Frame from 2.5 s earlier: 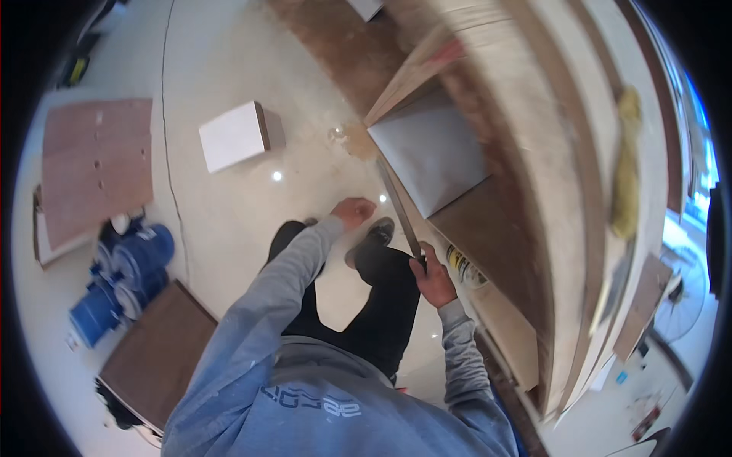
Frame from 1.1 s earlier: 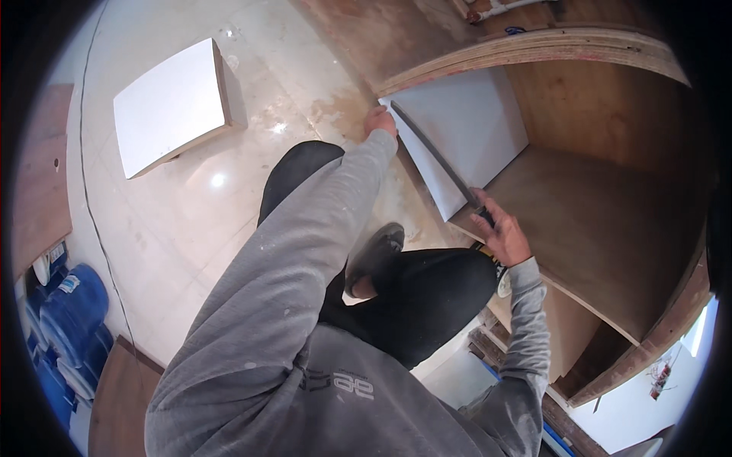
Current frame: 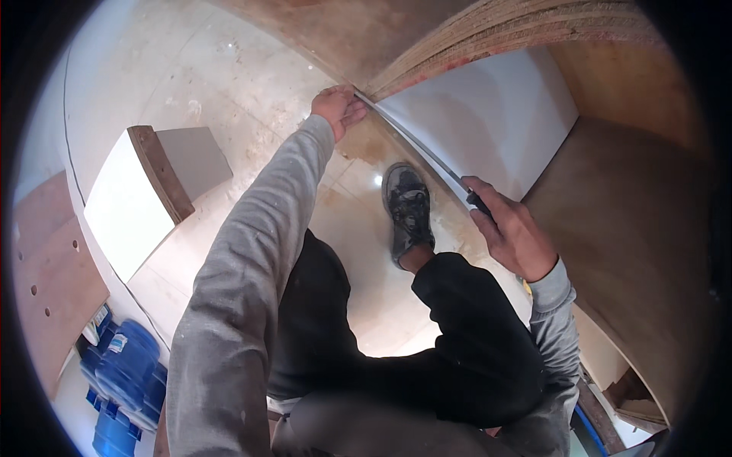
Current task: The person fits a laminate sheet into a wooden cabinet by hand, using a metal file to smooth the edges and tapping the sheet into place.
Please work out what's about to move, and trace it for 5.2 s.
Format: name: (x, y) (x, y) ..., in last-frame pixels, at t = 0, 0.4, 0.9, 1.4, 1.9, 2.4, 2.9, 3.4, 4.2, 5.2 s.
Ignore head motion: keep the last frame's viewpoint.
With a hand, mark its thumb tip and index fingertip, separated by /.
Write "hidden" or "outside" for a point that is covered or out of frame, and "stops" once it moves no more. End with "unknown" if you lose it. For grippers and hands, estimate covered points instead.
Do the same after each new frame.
long metal file with black handle: (432, 155) (436, 146) (429, 138) (429, 138) (426, 134) (426, 133) (424, 134) (411, 128) (430, 140) (428, 141)
left hand: (346, 93)/(354, 91) (348, 89)/(354, 88) (348, 91)/(356, 92) (351, 91)/(351, 90) (351, 91)/(350, 91) (353, 89)/(351, 90) (351, 90)/(350, 93) (331, 88)/(341, 87) (351, 92)/(349, 92) (354, 92)/(349, 93)
right hand: (476, 215)/(469, 176) (479, 198)/(470, 165) (485, 187)/(465, 151) (485, 183)/(464, 150) (488, 184)/(462, 146) (487, 183)/(461, 143) (482, 180)/(457, 142) (470, 181)/(446, 143) (484, 189)/(464, 153) (489, 195)/(468, 159)

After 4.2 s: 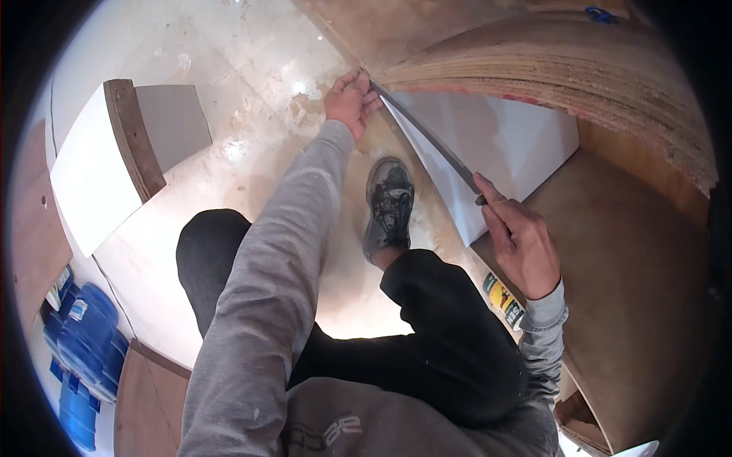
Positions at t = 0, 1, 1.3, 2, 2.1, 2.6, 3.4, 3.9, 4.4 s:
long metal file with black handle: (440, 146) (437, 146) (430, 136) (422, 155) (426, 154) (440, 152) (404, 121) (434, 144) (442, 149)
left hand: (365, 73)/(361, 72) (368, 74)/(360, 73) (357, 66)/(350, 65) (345, 73)/(347, 72) (353, 74)/(354, 73) (367, 76)/(362, 77) (341, 58)/(341, 59) (360, 69)/(355, 69) (372, 79)/(367, 78)
right hand: (488, 213)/(478, 174) (489, 217)/(478, 178) (471, 200)/(460, 164) (468, 233)/(459, 196) (471, 233)/(463, 197) (493, 225)/(482, 188) (461, 187)/(447, 155) (481, 223)/(472, 184) (494, 225)/(483, 186)

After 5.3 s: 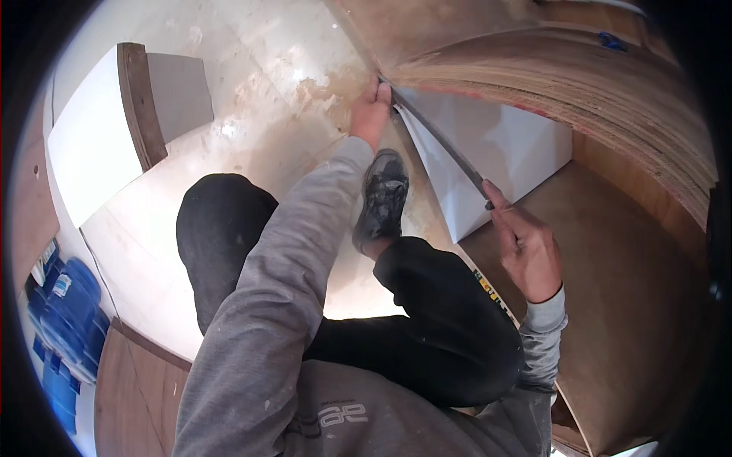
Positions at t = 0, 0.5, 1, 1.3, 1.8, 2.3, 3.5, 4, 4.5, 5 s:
long metal file with black handle: (447, 146) (456, 149) (460, 148) (453, 147) (449, 135) (440, 131) (455, 147) (464, 158) (471, 166) (468, 162)
left hand: (390, 82)/(378, 73) (394, 89)/(379, 82) (391, 87)/(377, 74) (389, 87)/(376, 82) (384, 81)/(376, 68) (379, 87)/(369, 76) (396, 96)/(387, 86) (400, 97)/(394, 87) (410, 103)/(409, 107) (408, 93)/(408, 109)
right hand: (501, 217)/(489, 187) (506, 223)/(493, 190) (510, 218)/(498, 189) (501, 213)/(489, 182) (503, 197)/(490, 166) (490, 189)/(478, 159) (500, 208)/(488, 175) (509, 223)/(499, 190) stops

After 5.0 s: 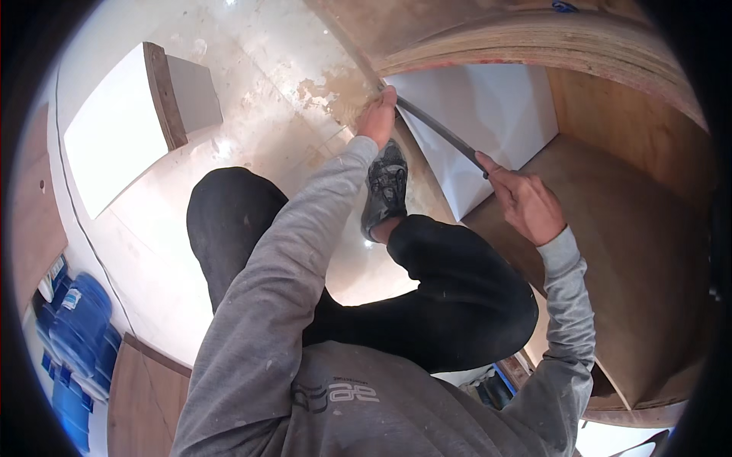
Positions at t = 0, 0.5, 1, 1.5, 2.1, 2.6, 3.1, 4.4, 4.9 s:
long metal file with black handle: (446, 134) (449, 141) (446, 141) (441, 144) (430, 144) (438, 154) (431, 146) (446, 147) (445, 136)
left hand: (384, 84)/(386, 100) (394, 89)/(392, 106) (390, 94)/(387, 101) (387, 97)/(387, 104) (385, 100)/(387, 110) (386, 106)/(385, 116) (367, 99)/(368, 95) (387, 106)/(382, 101) (384, 100)/(379, 94)
right hand: (493, 181)/(477, 153) (497, 191)/(482, 159) (493, 188)/(477, 157) (488, 193)/(473, 164) (484, 194)/(467, 168) (485, 202)/(469, 176) (479, 194)/(466, 168) (488, 191)/(476, 169) (491, 190)/(479, 165)

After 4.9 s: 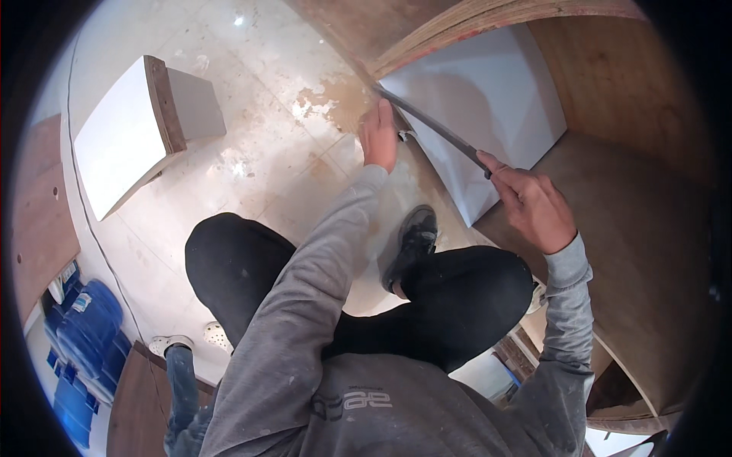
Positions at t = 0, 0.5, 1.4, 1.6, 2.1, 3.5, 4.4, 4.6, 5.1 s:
long metal file with black handle: (446, 134) (436, 138) (452, 144) (433, 131) (433, 137) (432, 154) (437, 133) (445, 144) (449, 144)
left hand: (384, 103)/(380, 100) (399, 113)/(377, 103) (404, 119)/(381, 104) (394, 105)/(377, 93) (397, 112)/(378, 104) (363, 105)/(351, 104) (407, 116)/(379, 99) (409, 119)/(375, 102) (412, 120)/(383, 101)
right hand: (497, 183)/(481, 157) (495, 181)/(480, 156) (502, 191)/(487, 162) (487, 175)/(470, 147) (489, 182)/(474, 160) (491, 209)/(483, 173) (494, 183)/(478, 156) (504, 196)/(488, 166) (503, 194)/(488, 162)

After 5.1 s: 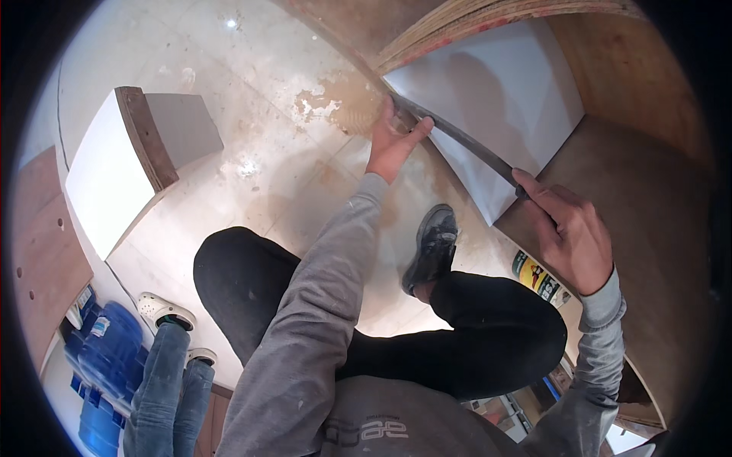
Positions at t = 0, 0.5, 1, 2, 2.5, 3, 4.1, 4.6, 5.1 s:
long metal file with black handle: (474, 145) (470, 138) (469, 121) (467, 140) (466, 153) (481, 189) (500, 172) (473, 162) (504, 171)
left hand: (431, 118)/(397, 96) (431, 112)/(397, 84) (423, 100)/(384, 77) (429, 116)/(400, 87) (392, 109)/(376, 97) (409, 137)/(393, 121) (427, 120)/(411, 110) (418, 124)/(391, 110) (421, 116)/(413, 110)
right hand: (536, 206)/(519, 170) (530, 199)/(515, 164) (528, 185)/(514, 149) (520, 190)/(507, 159) (522, 215)/(510, 182) (523, 264)/(519, 228) (554, 240)/(544, 215) (529, 222)/(516, 198) (555, 234)/(544, 208)

